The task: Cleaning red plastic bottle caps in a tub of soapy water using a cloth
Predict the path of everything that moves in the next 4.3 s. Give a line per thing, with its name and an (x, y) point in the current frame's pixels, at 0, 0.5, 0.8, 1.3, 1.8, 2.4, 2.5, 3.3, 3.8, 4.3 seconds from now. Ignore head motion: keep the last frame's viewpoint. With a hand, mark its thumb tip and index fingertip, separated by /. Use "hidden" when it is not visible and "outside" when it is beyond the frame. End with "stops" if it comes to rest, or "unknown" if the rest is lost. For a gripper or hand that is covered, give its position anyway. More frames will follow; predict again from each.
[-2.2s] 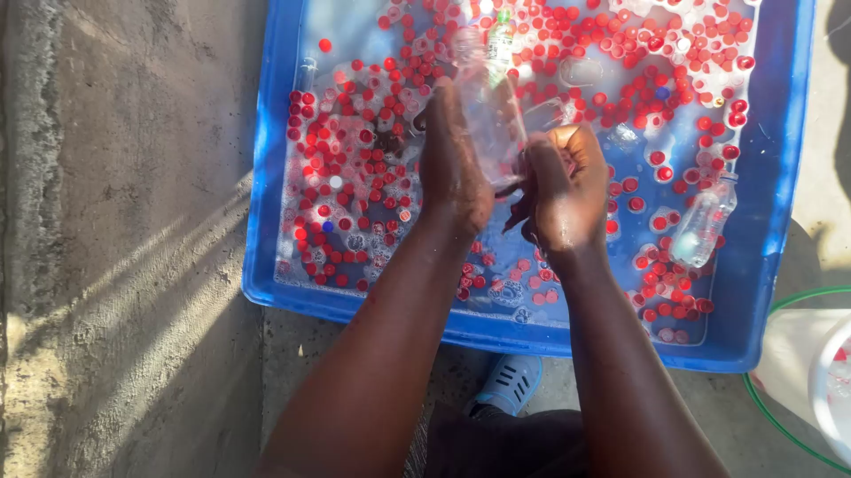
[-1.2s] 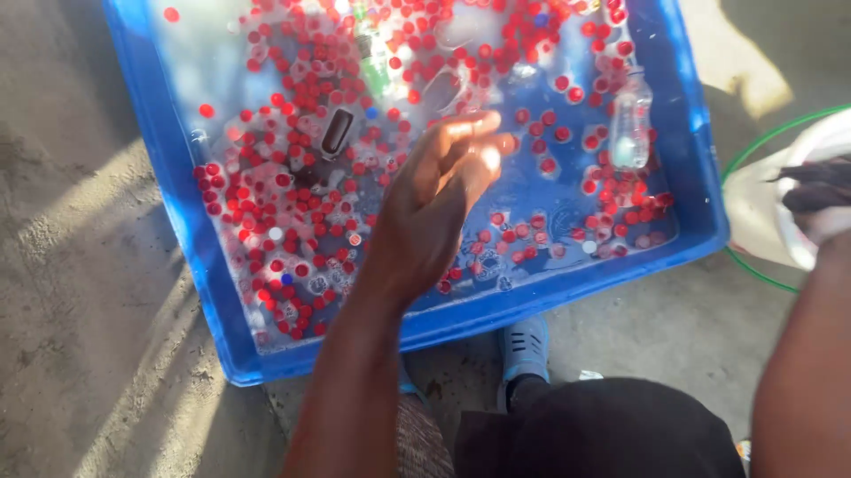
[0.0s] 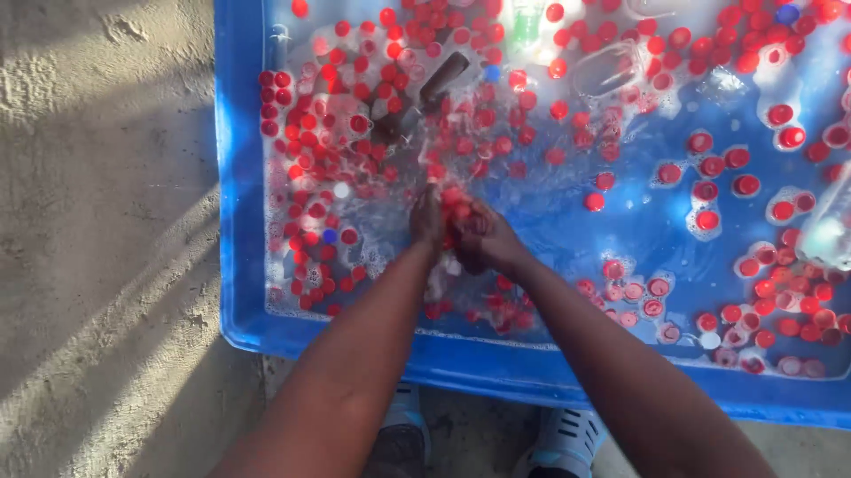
maroon cloth: (468, 239) (609, 208) (476, 245) hidden outside hidden hidden outside outside outside
handful of red bottle caps: (452, 206) (432, 243) (455, 249) (620, 288) (754, 256) (782, 271) (786, 276) (670, 196) (701, 175) hidden
left hand: (442, 185)/(448, 190) (442, 235)/(434, 220) (474, 223)/(465, 218) (666, 259)/(654, 190) outside outside outside (726, 51)/(730, 86) outside/(760, 92) unknown
right hand: (457, 248)/(455, 203) (578, 218)/(604, 184) (467, 224)/(457, 201) unknown

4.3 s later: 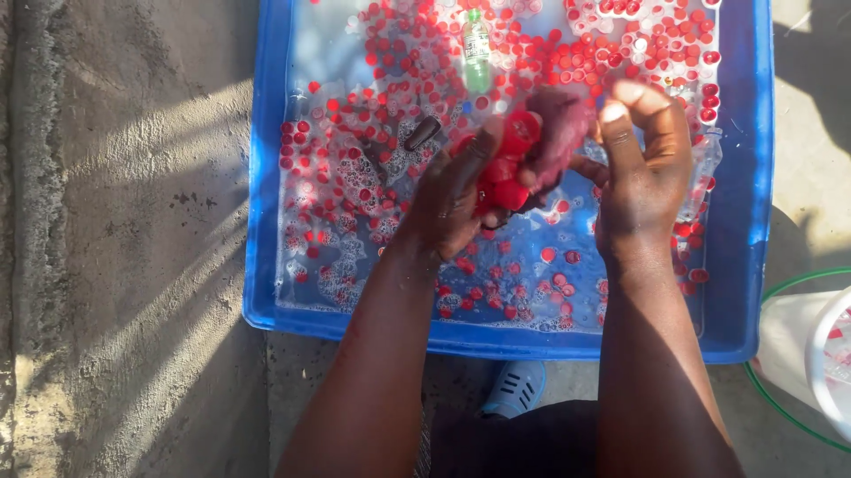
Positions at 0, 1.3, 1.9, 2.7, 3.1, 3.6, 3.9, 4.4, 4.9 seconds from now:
maroon cloth: (558, 133) (507, 216) (513, 185) (508, 178) (493, 219) (535, 166) (532, 186) (548, 203) (543, 154)
handful of red bottle caps: (505, 162) (460, 150) (470, 154) (467, 155) (468, 151) (481, 152) (493, 150) (503, 153) (505, 168)
left hand: (490, 130)/(535, 136) (498, 131)/(498, 102) (493, 124)/(500, 128) (482, 111)/(499, 152) (481, 116)/(498, 163) (506, 141)/(511, 105) (519, 146)/(518, 107) (513, 136)/(529, 126) (497, 121)/(533, 142)
right hand: (607, 113)/(623, 93) (502, 156)/(492, 134) (501, 149)/(496, 155) (494, 156)/(488, 159) (493, 155)/(495, 167) (529, 130)/(524, 149) (538, 134)/(532, 145) (551, 144)/(550, 152) (549, 149)/(542, 167)

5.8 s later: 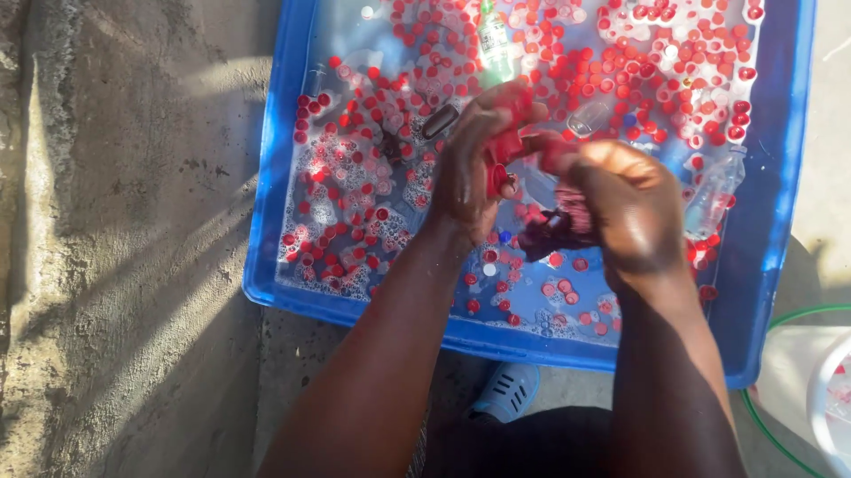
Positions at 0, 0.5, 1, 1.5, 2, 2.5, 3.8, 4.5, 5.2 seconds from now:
maroon cloth: (561, 223) (574, 214) (556, 206) (571, 175) (568, 232) (590, 153) (568, 199) (568, 212) (527, 236)
handful of red bottle caps: (505, 146) (537, 154) (529, 149) (500, 156) (541, 165) (545, 148) (549, 145) (541, 135) (517, 113)
left hand: (505, 117)/(529, 88) (573, 150)/(572, 123) (545, 149)/(553, 124) (513, 121)/(533, 122) (556, 150)/(557, 135) (563, 142)/(569, 138) (565, 137)/(566, 135) (547, 113)/(553, 113) (524, 103)/(538, 88)
right hand: (565, 160)/(563, 176) (580, 138)/(580, 167) (561, 174)/(555, 149) (570, 152)/(563, 134) (581, 157)/(572, 160) (602, 135)/(597, 135) (591, 147)/(591, 149) (605, 152)/(599, 148) (512, 182)/(506, 191)

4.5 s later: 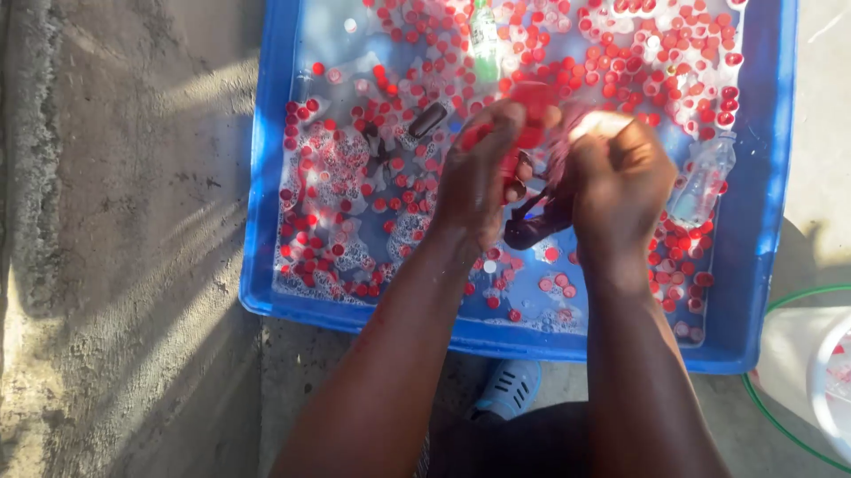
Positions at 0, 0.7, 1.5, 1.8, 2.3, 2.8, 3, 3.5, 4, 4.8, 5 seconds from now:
maroon cloth: (545, 206) (505, 232) (527, 220) (524, 165) (521, 203) (550, 145) (537, 158) (568, 151) (539, 176) (552, 210) (547, 196)
handful of red bottle caps: (516, 130) (488, 109) (467, 127) (493, 143) (489, 146) (487, 133) (497, 147) (510, 160) (505, 168) (524, 143) (508, 142)
left hand: (519, 107)/(527, 108) (493, 99)/(509, 83) (449, 93)/(481, 78) (486, 101)/(533, 94) (475, 101)/(513, 88) (462, 94)/(505, 72) (481, 99)/(528, 85) (495, 116)/(530, 115) (494, 121)/(522, 124) (547, 135)/(546, 112) (528, 127)/(535, 132)
right hand: (579, 144)/(572, 141) (487, 179)/(482, 188) (514, 159)/(525, 152) (499, 179)/(507, 144) (501, 176)/(523, 146) (521, 157)/(546, 129) (514, 162)/(534, 136) (572, 130)/(570, 127) (519, 178)/(533, 163) (563, 128)/(553, 147) (548, 153)/(544, 156)

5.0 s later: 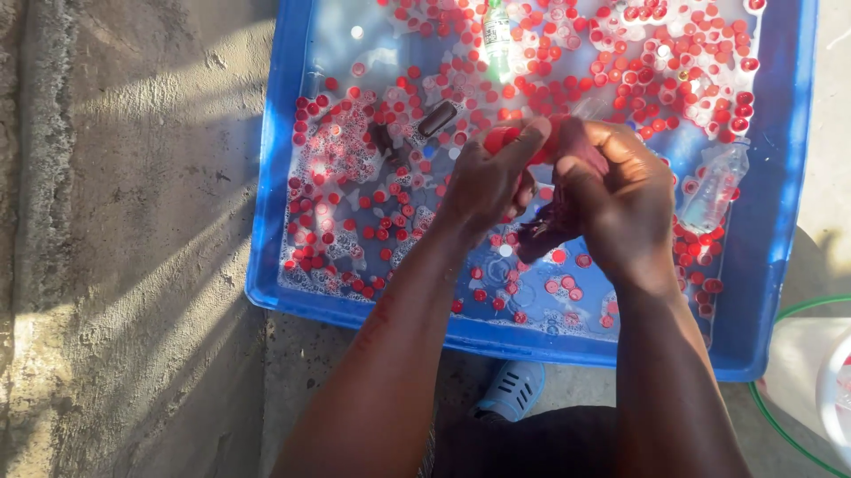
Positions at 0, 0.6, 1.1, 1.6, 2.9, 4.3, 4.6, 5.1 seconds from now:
maroon cloth: (561, 199) (562, 199) (581, 195) (575, 200) (571, 159) (514, 191) (537, 180) (530, 183)
handful of red bottle caps: (521, 143) (525, 140) (542, 145) (536, 142) (526, 158) (473, 141) (499, 139) (516, 149)
left hand: (543, 128)/(549, 134) (557, 131)/(559, 145) (590, 139)/(596, 103) (580, 133)/(581, 113) (554, 128)/(554, 170) (444, 97)/(483, 116) (484, 95)/(509, 83) (513, 109)/(540, 113)
right hand: (563, 156)/(560, 158) (559, 153)/(562, 155) (589, 147)/(592, 152) (583, 146)/(591, 148) (560, 158)/(560, 164) (490, 188)/(497, 163) (518, 166)/(517, 162) (510, 185)/(509, 173)

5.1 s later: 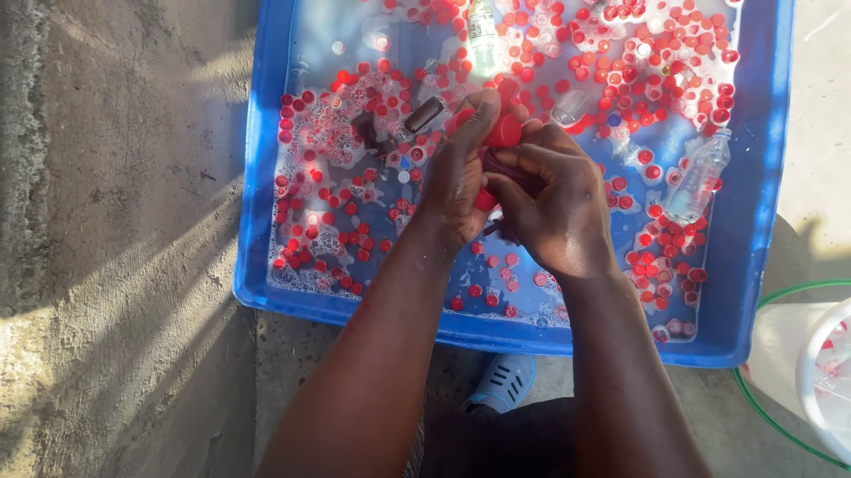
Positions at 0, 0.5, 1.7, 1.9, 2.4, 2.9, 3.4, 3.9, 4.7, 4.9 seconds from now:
maroon cloth: (508, 173) (536, 189) (564, 191) (553, 192) (537, 184) (538, 188) (531, 207) (526, 202) (539, 205) (545, 203)
handful of red bottle caps: (495, 139) (485, 134) (498, 150) (507, 157) (509, 159) (512, 173) (514, 165) (508, 176) (514, 165) (526, 158)
left hand: (489, 99)/(517, 103) (455, 93)/(483, 80) (474, 88)/(524, 94) (519, 110)/(537, 97) (526, 104)/(532, 121) (538, 111)/(543, 117) (538, 114)/(545, 118) (535, 114)/(537, 131) (541, 121)/(545, 125) (544, 116)/(556, 118)
right hand: (489, 175)/(488, 163) (529, 150)/(523, 147) (588, 120)/(574, 113) (575, 115)/(566, 115) (512, 145)/(518, 149) (563, 107)/(554, 175) (536, 141)/(536, 179) (537, 152)/(535, 163) (552, 146)/(543, 173) (560, 149)/(565, 177)

